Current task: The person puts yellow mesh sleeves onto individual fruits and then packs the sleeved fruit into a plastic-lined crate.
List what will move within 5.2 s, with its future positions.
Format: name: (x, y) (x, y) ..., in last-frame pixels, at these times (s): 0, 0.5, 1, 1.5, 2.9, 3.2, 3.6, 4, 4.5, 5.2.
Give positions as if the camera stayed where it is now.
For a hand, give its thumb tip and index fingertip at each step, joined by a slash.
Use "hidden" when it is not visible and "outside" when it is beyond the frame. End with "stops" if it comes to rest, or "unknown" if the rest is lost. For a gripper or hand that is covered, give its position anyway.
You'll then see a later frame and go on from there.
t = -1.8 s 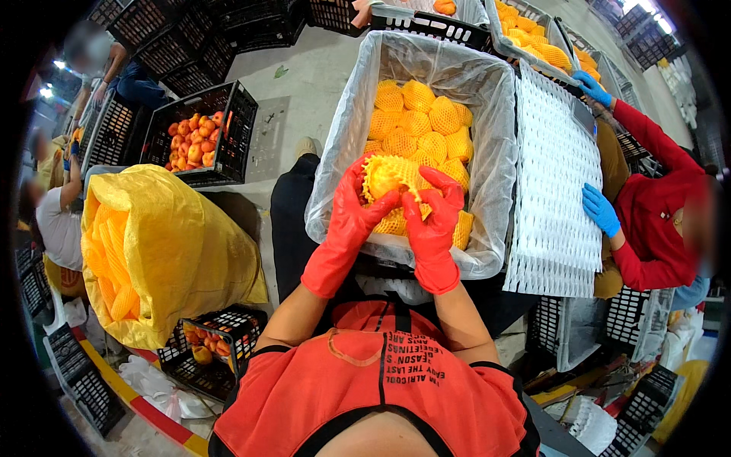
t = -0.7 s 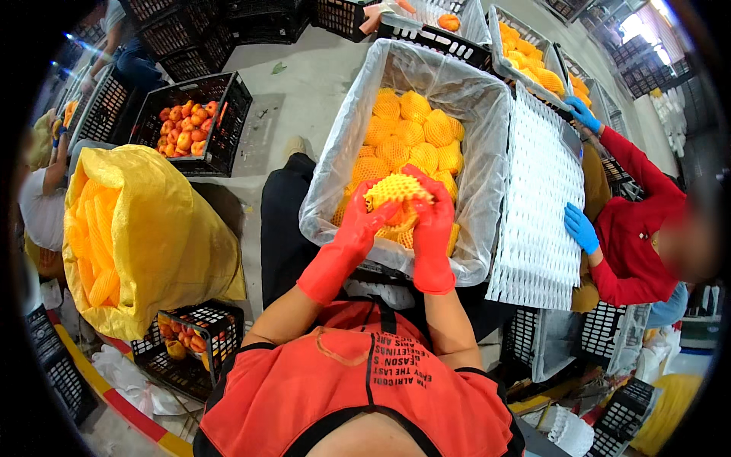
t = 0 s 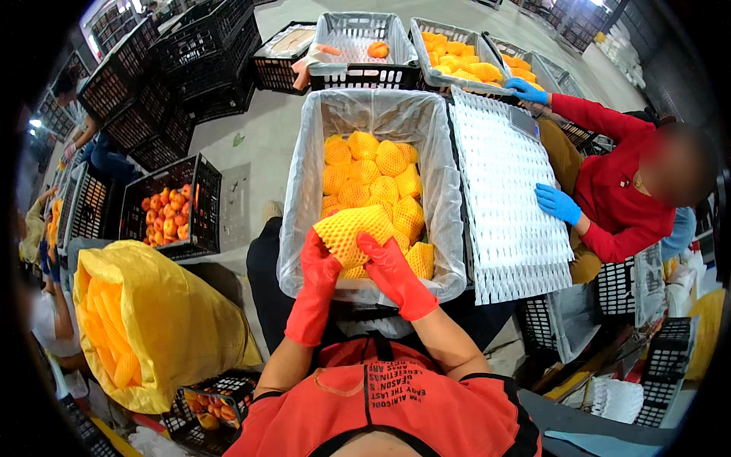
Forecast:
fruit in yellow mesh sleeve: (354, 232) (516, 202) (524, 124) (524, 124) (524, 124) (524, 124) (524, 124) hidden hidden hidden
yellow mesh sleeve: hidden (353, 262) (338, 265) (349, 231) (365, 211) (371, 214) (354, 227) (352, 227) (365, 231) (346, 290)
red-orange peach: hidden hidden hidden (359, 236) (361, 213) (369, 215) (375, 244) (373, 239) (364, 244) (344, 256)
left hand: (348, 251)/(338, 217) (327, 242)/(325, 229) (317, 240)/(314, 225) (325, 242)/(320, 226) (362, 239)/(363, 205) (361, 236)/(364, 211) (342, 220)/(348, 211) (342, 224)/(343, 216) (359, 258)/(352, 222) (350, 273)/(341, 233)
right hand: (366, 237)/(361, 217) (525, 191)/(534, 188) (359, 281)/(337, 262) (356, 259)/(358, 221) (368, 252)/(376, 185) (362, 245)/(380, 186) (383, 220)/(376, 209) (383, 219)/(375, 209) (377, 222)/(367, 222) (368, 251)/(361, 239)

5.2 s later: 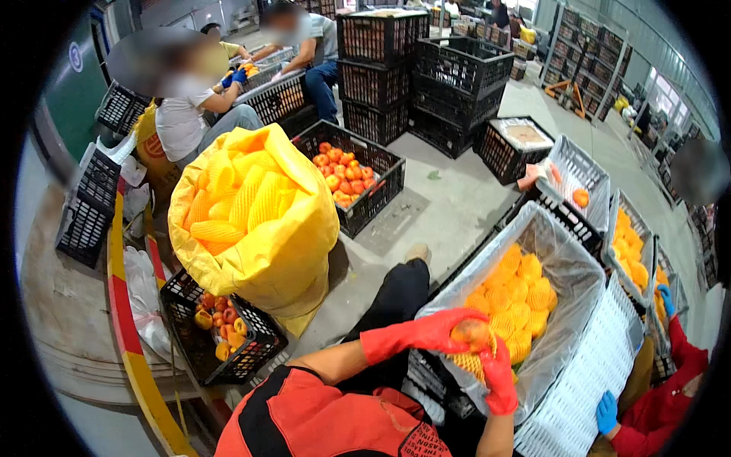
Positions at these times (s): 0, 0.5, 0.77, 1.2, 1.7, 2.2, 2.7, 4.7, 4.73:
yellow mesh sleeve: (469, 360) (483, 332) (456, 351) (238, 148) hidden hidden hidden hidden hidden
red-orange peach: (471, 335) (354, 170) hidden hidden hidden hidden hidden hidden hidden
fruit in yellow mesh sleeve: hidden hidden hidden hidden hidden (471, 355) (468, 357) (521, 318) (521, 318)
left hand: (471, 351)/(488, 319) (370, 189)/(368, 179) (442, 337)/(467, 301) (234, 175)/(229, 162) (238, 229)/(238, 224) (223, 197)/(231, 178) (442, 329)/(461, 330) (502, 332)/(522, 315) (502, 331)/(521, 315)
right hand: (485, 345)/(487, 332) (502, 336)/(494, 327) (469, 335)/(464, 323) (492, 327)/(488, 316) (518, 334)/(513, 324) (500, 357)/(505, 332) (480, 372)/(474, 358) (498, 339)/(544, 310) (497, 338)/(542, 309)

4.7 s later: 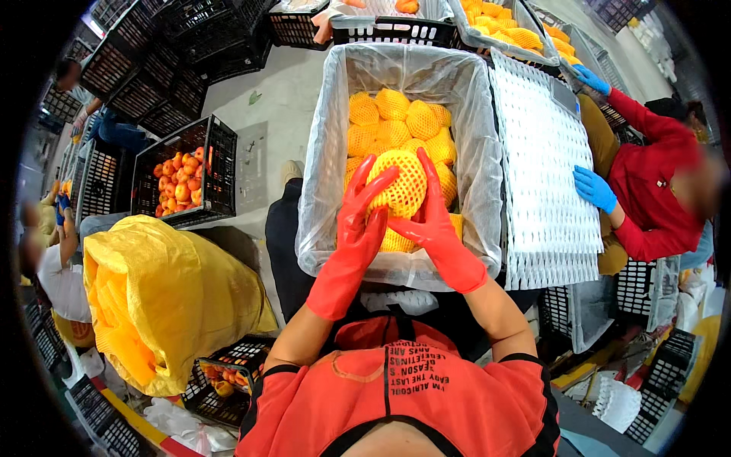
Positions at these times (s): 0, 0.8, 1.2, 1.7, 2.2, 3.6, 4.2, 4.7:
fruit in yellow mesh sleeve: (397, 183) (406, 220) (396, 212) (365, 215) (385, 226) (386, 238) (367, 245) (366, 249)
left hand: (390, 209)/(395, 178) (375, 196)/(368, 181) (403, 222)/(388, 186) (335, 200)/(361, 187) (394, 233)/(372, 195) (382, 206)/(381, 197) (384, 245)/(391, 223) (386, 233)/(387, 222)
right hand: (389, 222)/(422, 149) (421, 200)/(405, 182) (419, 203)/(406, 177) (407, 204)/(405, 181) (404, 214)/(407, 202) (409, 255)/(415, 203) (400, 264)/(403, 204) (400, 265)/(401, 206)

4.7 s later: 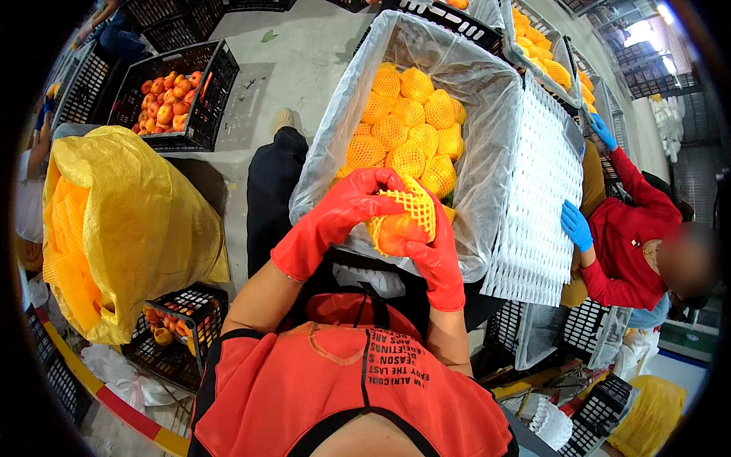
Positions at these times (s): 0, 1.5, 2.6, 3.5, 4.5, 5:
fruit in yellow mesh sleeve: (403, 219) (636, 173) stops
fruit in yellow mesh sleeve: hidden (412, 208) (414, 181) (421, 202) (404, 200) (430, 186)
left hand: (399, 208)/(402, 197) (390, 208)/(393, 198) (395, 203)/(392, 155) (385, 209)/(400, 180) (385, 204)/(367, 173) (392, 218)/(419, 198)
right hand: (411, 245)/(417, 185) (415, 228)/(413, 222) (382, 221)/(424, 148) (423, 189)/(412, 170) (403, 192)/(414, 173) (429, 196)/(425, 173)

